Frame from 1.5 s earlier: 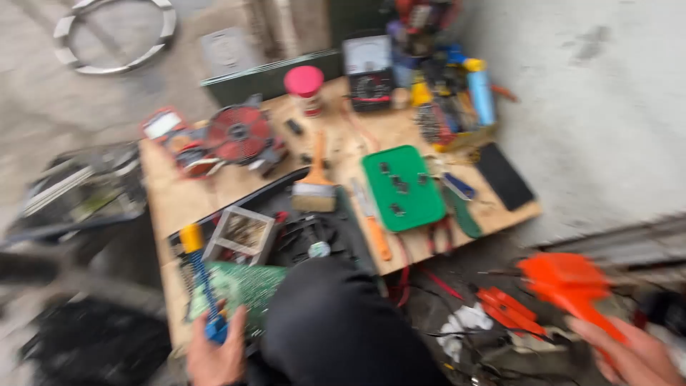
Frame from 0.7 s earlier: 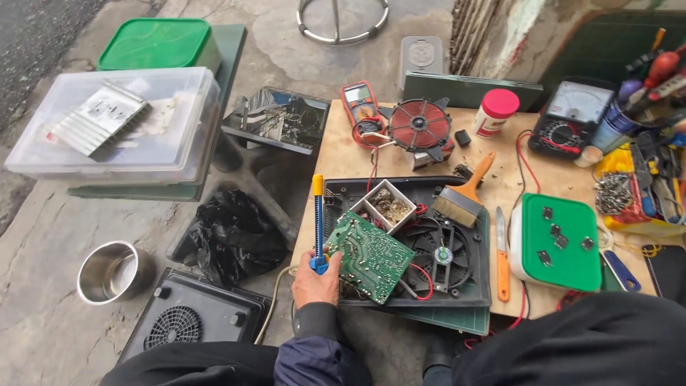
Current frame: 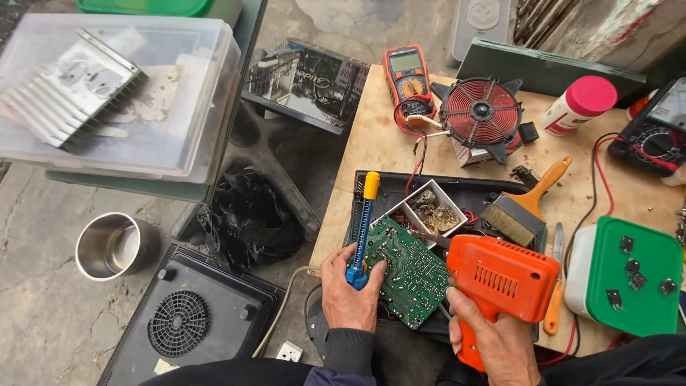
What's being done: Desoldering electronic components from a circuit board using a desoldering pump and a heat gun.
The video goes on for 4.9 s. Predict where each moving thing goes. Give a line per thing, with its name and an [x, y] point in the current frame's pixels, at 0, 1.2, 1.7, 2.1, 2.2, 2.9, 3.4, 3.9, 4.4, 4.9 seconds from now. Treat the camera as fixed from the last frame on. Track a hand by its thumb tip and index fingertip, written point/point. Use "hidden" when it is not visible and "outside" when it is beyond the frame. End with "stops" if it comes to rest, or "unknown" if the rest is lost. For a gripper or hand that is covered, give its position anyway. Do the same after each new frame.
orange soldering gun: [499, 279] [488, 282] [488, 281] [487, 282] [486, 281] [488, 280] [485, 288] stops
right hand: [452, 290]/[450, 283] [440, 287]/[439, 288] [440, 286]/[438, 287] [439, 287]/[437, 289] [439, 286]/[437, 288] [440, 287]/[439, 285] [435, 295]/[434, 289] stops

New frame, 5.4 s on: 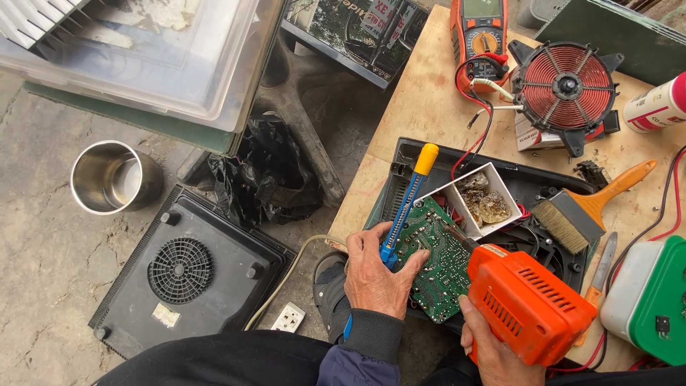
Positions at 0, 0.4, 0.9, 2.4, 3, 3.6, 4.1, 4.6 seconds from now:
orange soldering gun: [525, 306] [545, 301] [540, 300] [618, 324] [568, 299] [561, 274] [540, 259] [550, 281]
blue desoldering pump with yellow cap: [389, 253] [388, 254] [388, 254] [357, 267] [363, 271] [371, 261] [378, 288] [373, 279]
left hand: [424, 250]/[390, 225] [425, 253]/[390, 225] [425, 252]/[390, 225] [388, 258]/[362, 241] [385, 261]/[373, 239] [400, 247]/[391, 245] [405, 267]/[396, 269] [401, 267]/[385, 262]
right hand: [463, 303]/[472, 339] [480, 295]/[480, 286] [477, 296]/[473, 287] [538, 297]/[552, 289] [510, 309]/[511, 304] [522, 298]/[525, 286] [517, 286]/[503, 261] [516, 296]/[496, 279]

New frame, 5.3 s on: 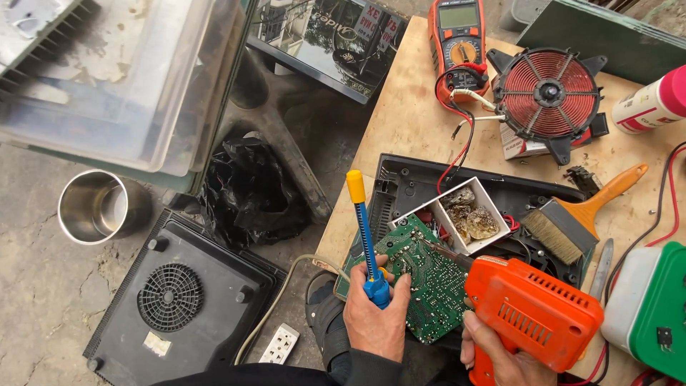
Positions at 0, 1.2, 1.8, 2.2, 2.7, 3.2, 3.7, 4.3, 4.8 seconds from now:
orange soldering gun: [528, 313] [555, 303] [550, 294] stops
left hand: [405, 277]/[385, 262] [412, 273]/[375, 254] [414, 273]/[372, 247] [414, 273]/[374, 245] [414, 273]/[375, 245] [414, 273]/[375, 245] [414, 272]/[375, 244] [414, 272]/[376, 244] [415, 271]/[371, 239]
right hand: [468, 318]/[469, 343] [493, 305]/[486, 293] [490, 302]/[482, 293] stops

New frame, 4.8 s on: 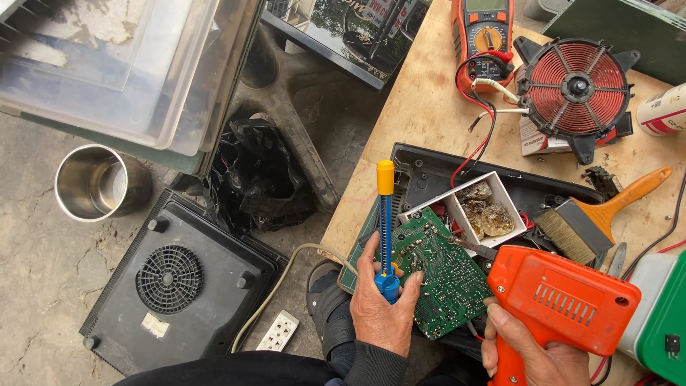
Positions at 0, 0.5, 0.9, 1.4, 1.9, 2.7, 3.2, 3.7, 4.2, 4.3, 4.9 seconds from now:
orange soldering gun: [560, 303] [557, 303] [555, 302] [555, 301] [553, 300] [574, 303] [558, 300] [557, 299] [556, 301] [557, 303] [543, 315]
right hand: [494, 307]/[489, 299] [495, 306]/[486, 304] [497, 305]/[486, 304] [498, 305]/[486, 303] [496, 305]/[483, 304] [508, 306]/[496, 304] [496, 304]/[488, 303] [493, 304]/[488, 299] [488, 307]/[485, 297] [487, 307]/[486, 304] [480, 331]/[476, 335]

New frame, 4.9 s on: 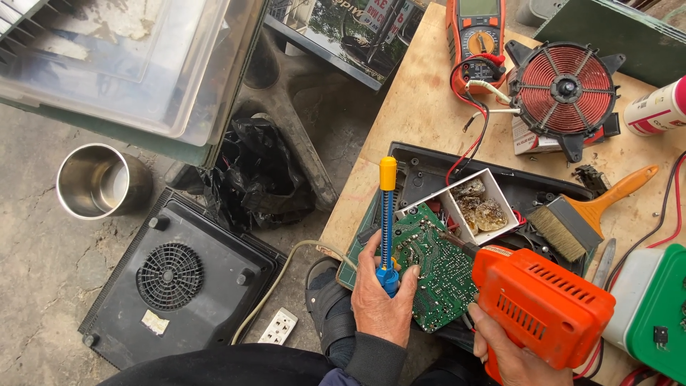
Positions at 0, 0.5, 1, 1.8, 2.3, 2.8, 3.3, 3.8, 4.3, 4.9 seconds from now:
orange soldering gun: [538, 308] [548, 316] [555, 298] [550, 299] [559, 308] [559, 297] [539, 294] [550, 297] [570, 300] [528, 287]
blue desoldering pump with yellow cap: [387, 276] [391, 276] [392, 276] [390, 275] [390, 276] [367, 277] [348, 277] [333, 282] stops
left hand: [417, 266]/[379, 234] [420, 268]/[382, 235] [420, 267]/[382, 234] [420, 267]/[381, 234] [419, 267]/[381, 234] [395, 267]/[383, 249] [377, 268]/[355, 242] [356, 273]/[344, 249] [357, 281]/[340, 253] [354, 277]/[339, 253]
right hand: [477, 324]/[474, 327] [472, 318]/[481, 349] [489, 298]/[495, 295] [484, 300]/[491, 311] [488, 307]/[494, 333] [493, 298]/[492, 297] [483, 301]/[487, 302] [487, 299]/[492, 300] [502, 299]/[504, 290] [473, 295]/[478, 283]

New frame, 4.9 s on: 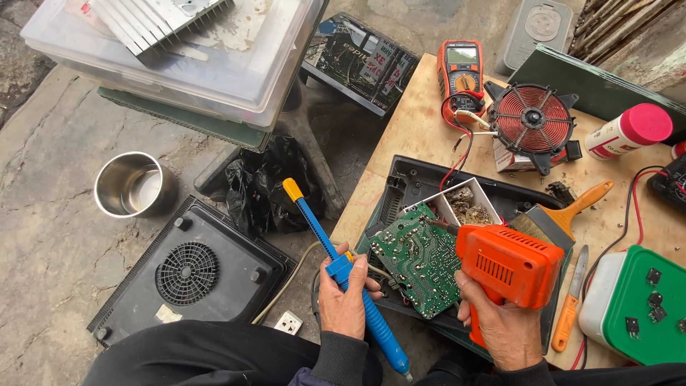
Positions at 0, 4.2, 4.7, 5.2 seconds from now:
orange soldering gun: [506, 267] hidden [603, 251] [532, 239]
blue desoldering pump with yellow cap: [341, 267] [344, 261] [309, 256] [313, 256]
left hand: [360, 259]/[347, 244] [382, 238]/[363, 229] [337, 226]/[329, 227] [336, 225]/[331, 229]

